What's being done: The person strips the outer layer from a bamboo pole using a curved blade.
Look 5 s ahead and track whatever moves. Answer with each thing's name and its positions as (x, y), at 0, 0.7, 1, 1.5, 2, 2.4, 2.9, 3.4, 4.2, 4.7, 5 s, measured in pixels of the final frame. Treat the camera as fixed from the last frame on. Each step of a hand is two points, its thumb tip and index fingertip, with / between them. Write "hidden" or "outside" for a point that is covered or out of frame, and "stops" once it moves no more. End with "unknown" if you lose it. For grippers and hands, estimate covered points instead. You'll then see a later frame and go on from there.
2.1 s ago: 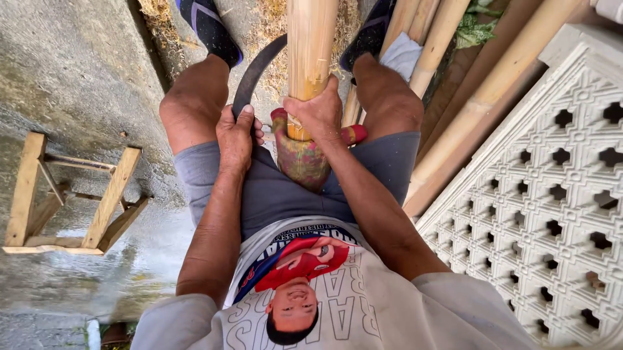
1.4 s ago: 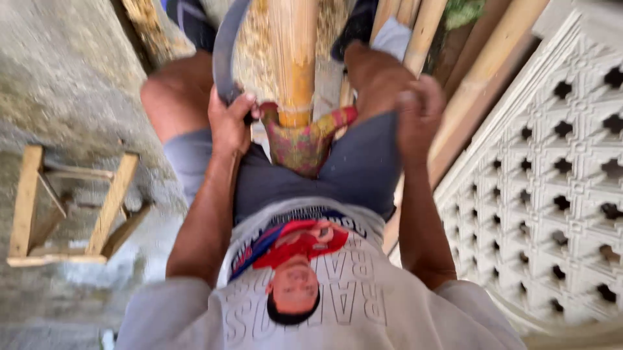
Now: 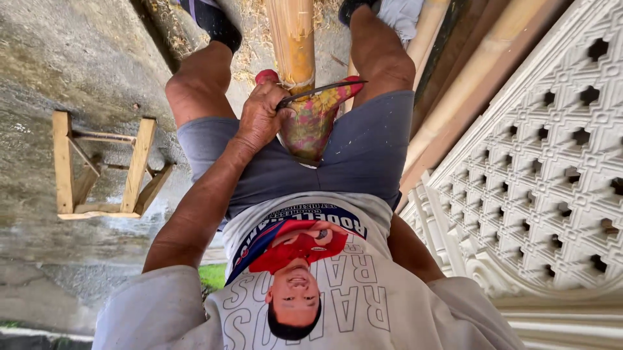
curved blade: (313, 90) (306, 112) (305, 124) (311, 98) (283, 97) (268, 67) (286, 54) (289, 51) (276, 31) (283, 62) outside
left hand: (291, 112)/(286, 99) (287, 138)/(284, 126) (288, 146)/(288, 139) (290, 120)/(286, 117) (260, 114)/(253, 110) (246, 89)/(243, 83) (258, 79)/(249, 76) (256, 65)/(244, 63) (250, 56)/(237, 52) (259, 76)/(246, 71) (248, 41)/(234, 38)
right hand: (379, 17)/(379, 16) (385, 32)/(384, 29) (375, 42)/(375, 38) (375, 77)/(374, 72) (417, 115)/(416, 108) (446, 66)/(457, 42) (323, 40)/(325, 32) (328, 21)/(333, 16) (319, 14)/(328, 14) (320, 35)/(330, 32) outside

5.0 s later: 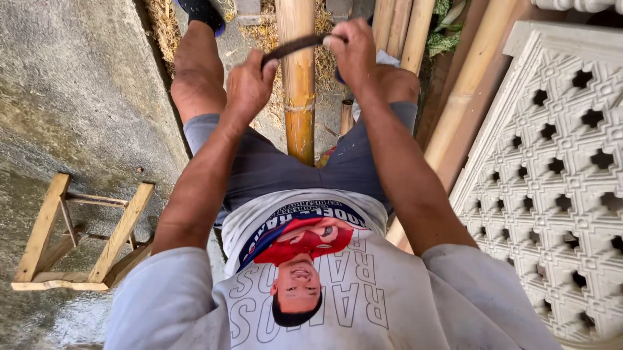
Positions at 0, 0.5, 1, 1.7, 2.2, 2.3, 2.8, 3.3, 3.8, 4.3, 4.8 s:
curved blade: (297, 44) (295, 64) (290, 88) (283, 54) (284, 60) (286, 97) (291, 104) (292, 115) (297, 93) (301, 73) (297, 58)
left hand: (275, 71)/(263, 71) (275, 77)/(264, 78) (271, 92)/(261, 92) (264, 74)/(255, 77) (268, 84)/(259, 87) (272, 99)/(263, 100) (276, 106)/(267, 108) (275, 116)/(266, 114) (278, 98)/(268, 95) (282, 91)/(272, 93) (280, 79)/(269, 81)
right hand: (328, 49)/(334, 52) (326, 67)/(334, 68) (325, 77)/(330, 80) (320, 57)/(328, 59) (319, 68)/(327, 70) (318, 86)/(327, 89) (325, 98)/(332, 101) (325, 109)/(331, 111) (330, 84)/(330, 83) (330, 68)/(329, 63) (329, 57)/(325, 53)

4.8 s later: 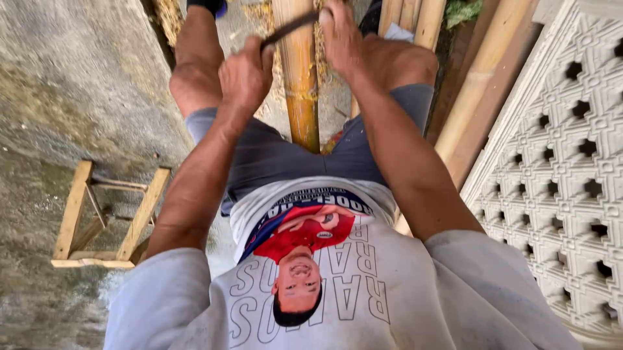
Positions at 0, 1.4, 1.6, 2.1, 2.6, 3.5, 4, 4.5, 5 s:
curved blade: (291, 26) (289, 16) (292, 72) (297, 66) (290, 7) (290, 17) (290, 35) (296, 79) (291, 66)
left hand: (271, 55)/(260, 57) (265, 50)/(253, 55) (271, 79)/(261, 80) (277, 86)/(264, 86) (267, 32)/(253, 38) (267, 39)/(257, 42) (265, 48)/(261, 52) (277, 85)/(269, 84) (274, 75)/(270, 77)
right hand: (329, 22)/(325, 16) (327, 28)/(328, 22) (326, 63)/(328, 58) (329, 63)/(333, 57) (329, 16)/(337, 17) (332, 23)/(339, 17) (328, 29)/(340, 25) (332, 69)/(343, 64) (329, 60)/(341, 58)

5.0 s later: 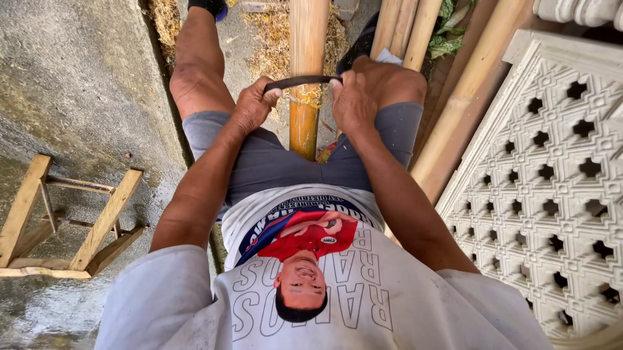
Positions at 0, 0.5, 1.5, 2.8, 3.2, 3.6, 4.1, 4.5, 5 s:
curved blade: (300, 80) (307, 42) (298, 19) (308, 47) (313, 75) (316, 80) (315, 67) (311, 73) (314, 74)
left hand: (283, 86)/(278, 87) (285, 57)/(275, 55) (279, 51)/(271, 57) (289, 77)/(277, 71) (291, 80)/(279, 76) (290, 78)/(284, 78) (283, 75)/(281, 79) (286, 82)/(285, 84) (293, 77)/(282, 73)
right hand: (335, 79)/(345, 78) (344, 49)/(351, 42) (368, 46)/(382, 34) (434, 74)/(431, 72) (433, 71)/(428, 70) (431, 70)/(429, 69) (430, 67)/(429, 66) (428, 66)/(428, 63) (421, 66)/(422, 64)

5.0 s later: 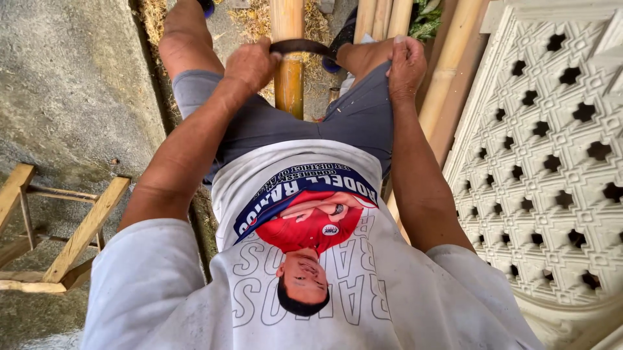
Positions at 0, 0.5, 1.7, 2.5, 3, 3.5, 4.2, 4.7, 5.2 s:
curved blade: (297, 46) (299, 45) (298, 64) outside outside outside outside outside outside
partly stripped bamboo pole: (287, 37) (287, 37) (287, 37) (287, 37) (287, 37) (287, 37) outside outside outside
left hand: (276, 47)/(266, 45) (277, 41)/(264, 40) (275, 56)/(269, 60) outside outside outside outside outside outside
right hand: (398, 39)/(399, 40) (399, 37)/(399, 38) (402, 31)/(401, 33) (317, 37)/(323, 3) outside outside outside outside outside

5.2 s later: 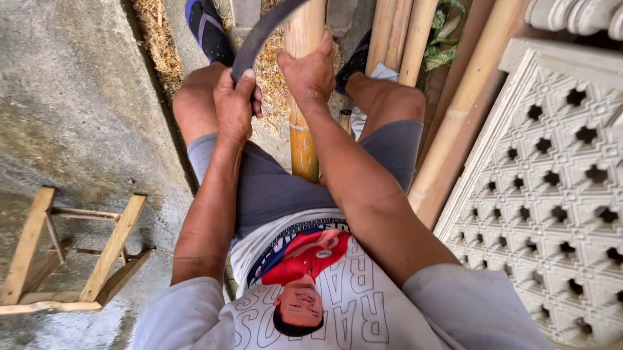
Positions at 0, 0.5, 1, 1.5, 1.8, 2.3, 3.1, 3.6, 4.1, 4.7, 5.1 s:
curved blade: (260, 32) (288, 81) (298, 103) (295, 81) (292, 101) (289, 96) (291, 102) (292, 111) (291, 102) (294, 117) (282, 73)
partly stripped bamboo pole: (305, 78) (302, 111) (295, 113) stops
left hand: (251, 71)/(252, 80) (269, 107)/(264, 109) (280, 120)/(274, 120) (278, 96)/(271, 95) (278, 106)/(272, 109) (275, 103)/(270, 104) (274, 111)/(268, 112) (276, 117)/(272, 114) (275, 104)/(267, 103) (278, 120)/(268, 117) (270, 110)/(271, 110)
right hand: (279, 54)/(333, 31) (298, 127)/(304, 113) (303, 137)/(316, 127) (323, 83)/(328, 72) (319, 104)/(327, 99) (319, 99)/(324, 101) (320, 106)/(327, 108) (320, 118)/(327, 117) (322, 103)/(328, 102) (324, 122)/(330, 123) (328, 92)/(341, 66)

